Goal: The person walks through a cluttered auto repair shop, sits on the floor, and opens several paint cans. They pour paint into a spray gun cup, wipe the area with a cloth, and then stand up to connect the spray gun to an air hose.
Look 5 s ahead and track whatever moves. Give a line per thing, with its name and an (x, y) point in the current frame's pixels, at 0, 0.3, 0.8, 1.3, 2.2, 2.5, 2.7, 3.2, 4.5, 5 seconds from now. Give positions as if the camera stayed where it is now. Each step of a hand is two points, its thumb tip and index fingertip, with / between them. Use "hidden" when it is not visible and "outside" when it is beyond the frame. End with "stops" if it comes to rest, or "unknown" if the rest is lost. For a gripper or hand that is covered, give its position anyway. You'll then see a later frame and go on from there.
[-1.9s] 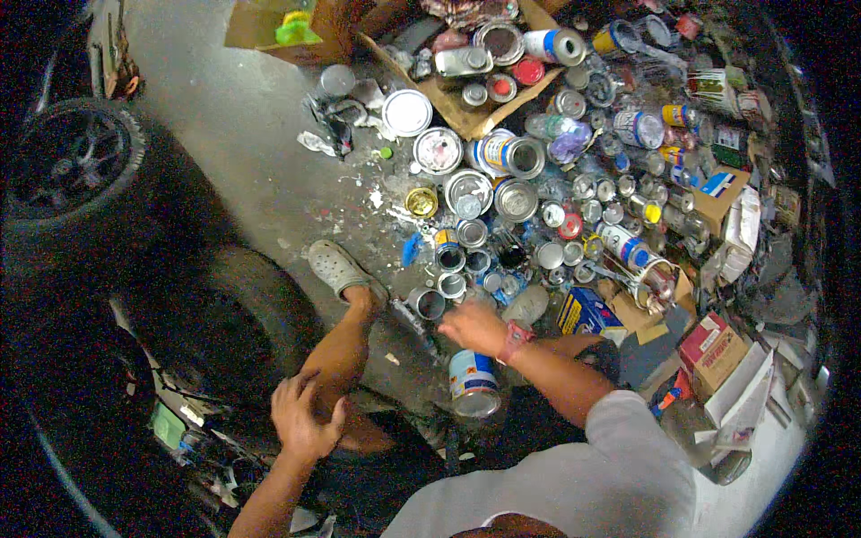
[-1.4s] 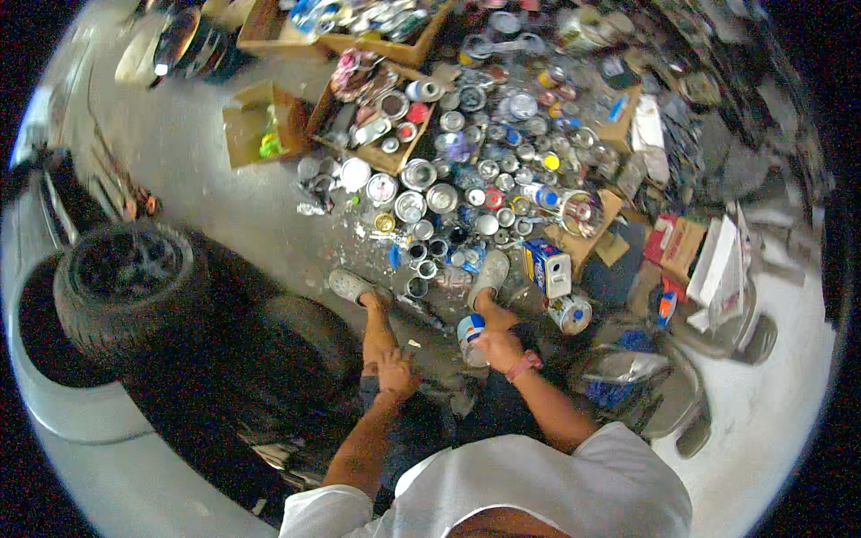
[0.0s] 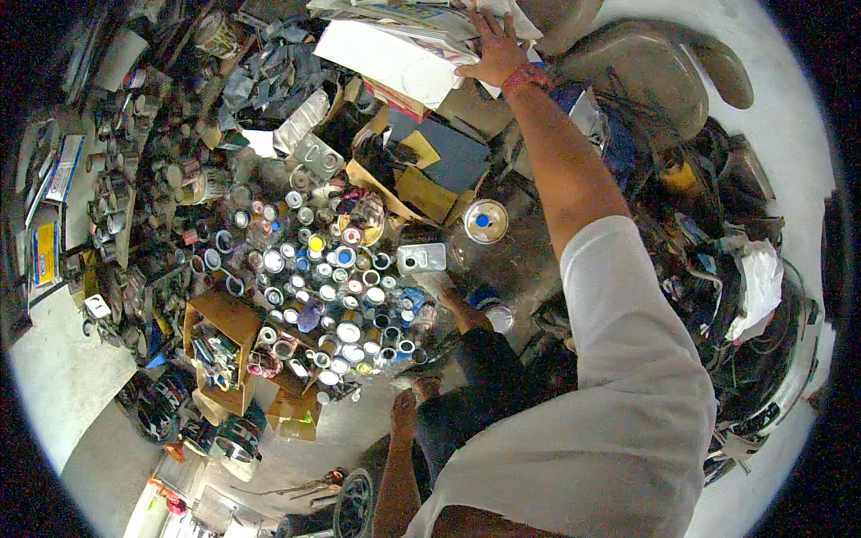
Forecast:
stack of newspapers: (417, 22) (432, 14) (418, 11) (460, 10) (502, 30) (451, 37) (392, 32) (403, 34) (423, 11) (423, 11)
left hand: (417, 392)/(414, 384) (419, 332)/(408, 316) (464, 104)/(459, 66) (450, 123)/(453, 79) (447, 116)/(452, 91) (450, 105)/(451, 76) (437, 103)/(430, 75) (380, 246)/(367, 222) (458, 478)/(452, 475) (405, 490)/(399, 486)
right hand: (458, 68)/(467, 10) (462, 50)/(464, 31) (471, 32)/(466, 7) outside (528, 13)/outside (470, 42)/(467, 13) (439, 62)/(438, 35) (435, 94)/(444, 64) (354, 318)/(356, 307) (409, 306)/(411, 287)

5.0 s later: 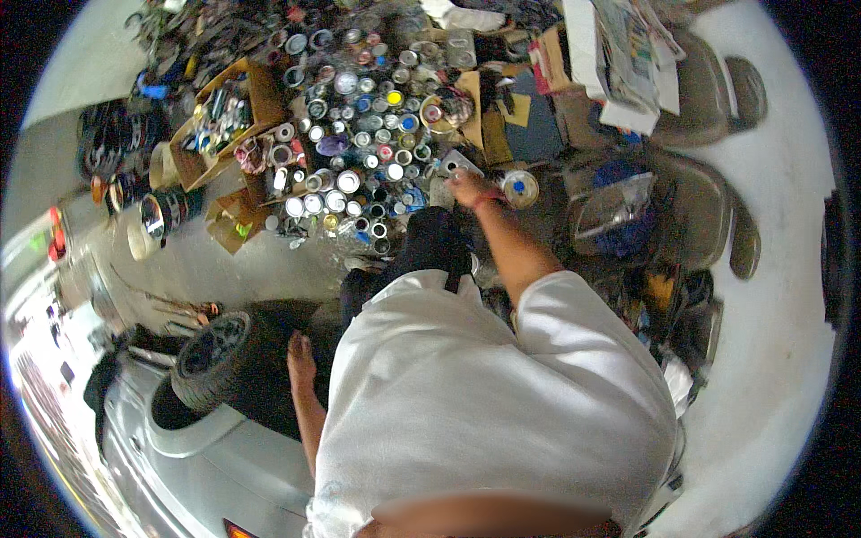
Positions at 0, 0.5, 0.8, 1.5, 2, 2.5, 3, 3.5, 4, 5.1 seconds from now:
left hand: (306, 339)/(299, 334) (332, 337)/(326, 334) (333, 342)/(335, 341) (260, 359)/(269, 352) (228, 347)/(236, 341) (187, 336)/(196, 333) (146, 297)/(152, 296) (147, 266)/(151, 261) (172, 288)/(185, 279) unknown
right hand: (445, 186)/(453, 176) (524, 161)/(529, 163) (412, 200)/(420, 189) (235, 281)/(233, 263) (259, 266)/(267, 249) (154, 280)/(154, 268) (224, 271)/(236, 267) (186, 220)/(199, 214) (199, 154)/(210, 150) (222, 137)/(228, 137)

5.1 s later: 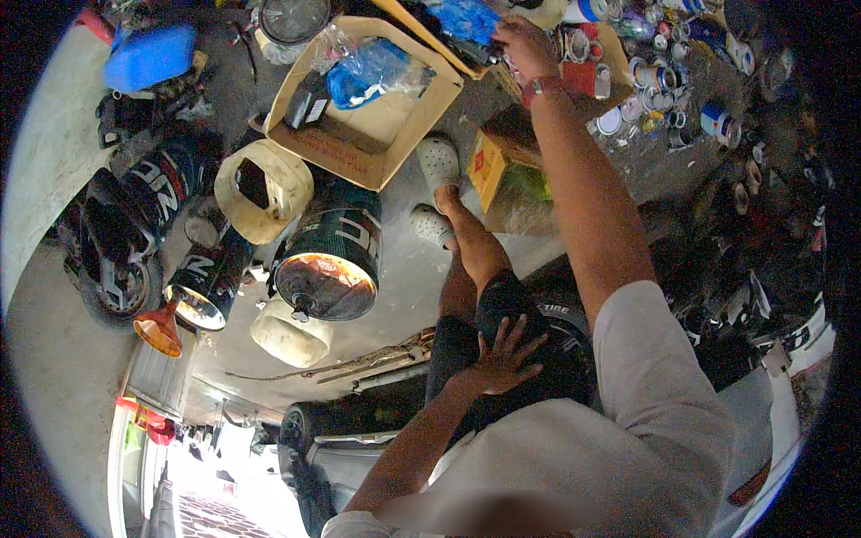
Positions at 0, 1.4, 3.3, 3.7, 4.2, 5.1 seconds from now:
dark mesh straining cloth: hidden hidden (703, 298) (757, 269) (819, 205) (770, 180)
crumpled white rag: hidden hidden (698, 315) (763, 275) (816, 229) (776, 207)
right hand: (484, 22)/(485, 24) (485, 340)/(487, 333) (678, 301)/(677, 292) (754, 277)/(748, 265) (813, 215)/(810, 199) (769, 171)/(765, 165)

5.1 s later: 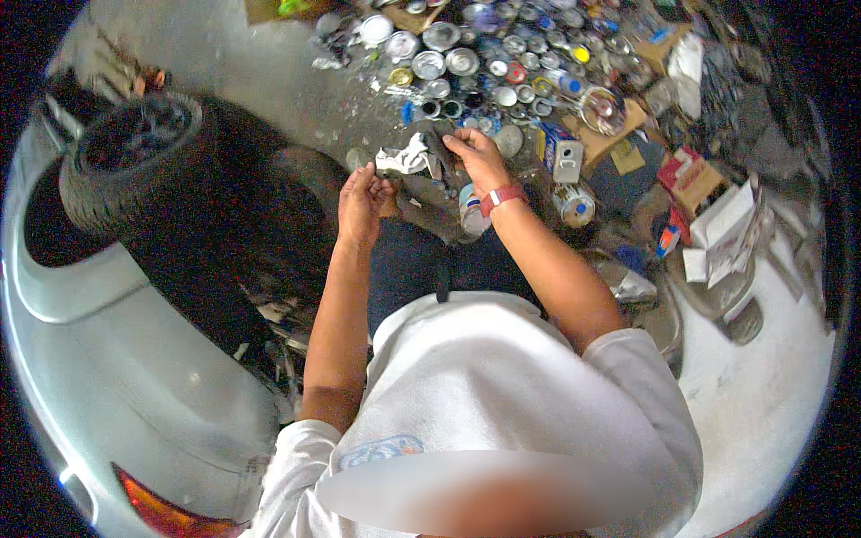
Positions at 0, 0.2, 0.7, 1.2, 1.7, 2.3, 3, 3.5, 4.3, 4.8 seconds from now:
dark mesh straining cloth: (433, 143) (391, 150) (346, 155) (335, 182) (330, 170) (295, 185) (299, 190) (309, 195) (302, 196) (310, 194)
crumpled white rag: (406, 159) (372, 153) (346, 140) (354, 170) (365, 206) (336, 189) (360, 111) stops
left hand: (368, 161)/(370, 171) (327, 178)/(333, 183) (312, 172)/(317, 170) (320, 188)/(316, 185) (340, 192)/(328, 179) (300, 193)/(291, 195) (290, 205)/(288, 195) (296, 199)/(291, 192) (287, 209)/(284, 201) (290, 206)/(286, 198)
right hand: (444, 139)/(447, 138) (402, 140)/(410, 142) (365, 128)/(369, 126) (355, 156)/(336, 146) (345, 183)/(341, 173) (346, 194)/(332, 164) (322, 162)/(312, 140) (333, 186)/(328, 184) (329, 188)/(325, 165) (331, 189)/(320, 173)

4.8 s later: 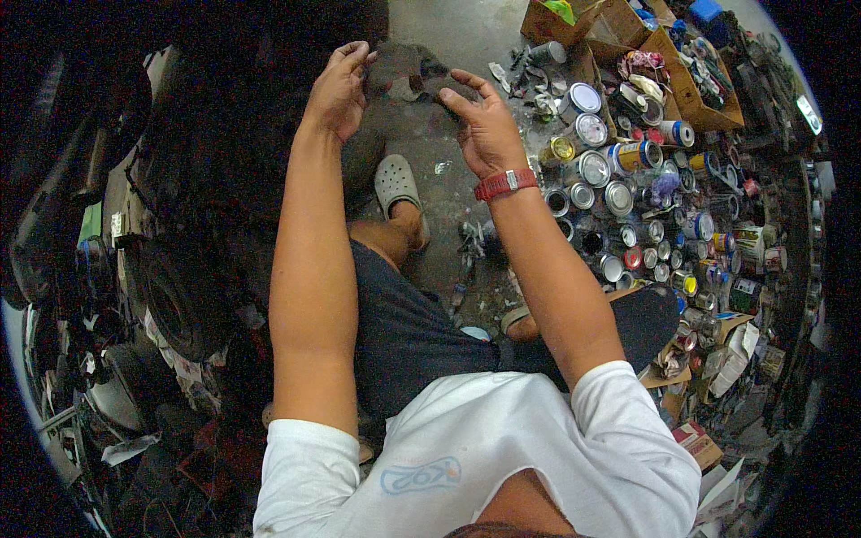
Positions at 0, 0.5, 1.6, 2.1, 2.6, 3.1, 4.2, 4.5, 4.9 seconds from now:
dark mesh straining cloth: (404, 70) (424, 81) (522, 153) (540, 252) (506, 241) (493, 236) stops
left hand: (366, 45)/(367, 42) (393, 74)/(391, 58) (491, 175)/(508, 148) (520, 262)/(538, 241) (494, 259)/(500, 227) (493, 251)/(503, 216) (491, 234)/(489, 209) (483, 227)/(481, 207) (487, 230)/(495, 209)
right hand: (444, 94)/(451, 72) (448, 98)/(469, 55) (534, 148)/(552, 116) (558, 238)/(563, 221) (521, 241)/(530, 226) (499, 237)/(494, 245) (497, 237)/(498, 247) (493, 235)/(491, 245) (500, 236)/(498, 247)

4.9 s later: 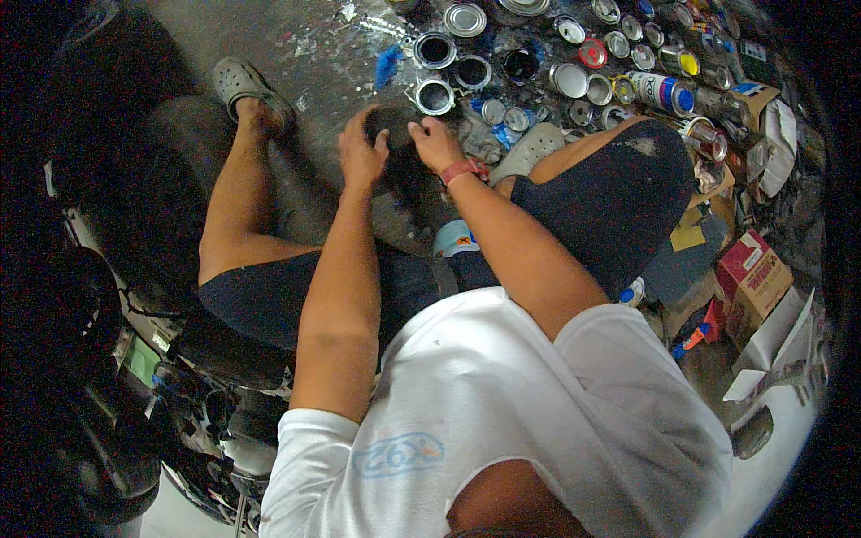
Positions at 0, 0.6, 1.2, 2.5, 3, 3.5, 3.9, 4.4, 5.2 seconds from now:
small cup of black paint: (518, 65) (518, 65) (520, 66) (386, 138) (384, 140) (383, 141) (373, 147) (383, 142) (402, 133)
right hand: (408, 122)/(418, 130) (419, 118)/(432, 118) (502, 76)/(544, 54) (425, 148)/(388, 102) (420, 141)/(380, 107) (412, 134)/(372, 107) (395, 128)/(367, 115) (366, 145)/(354, 134) (438, 142)/(412, 96)

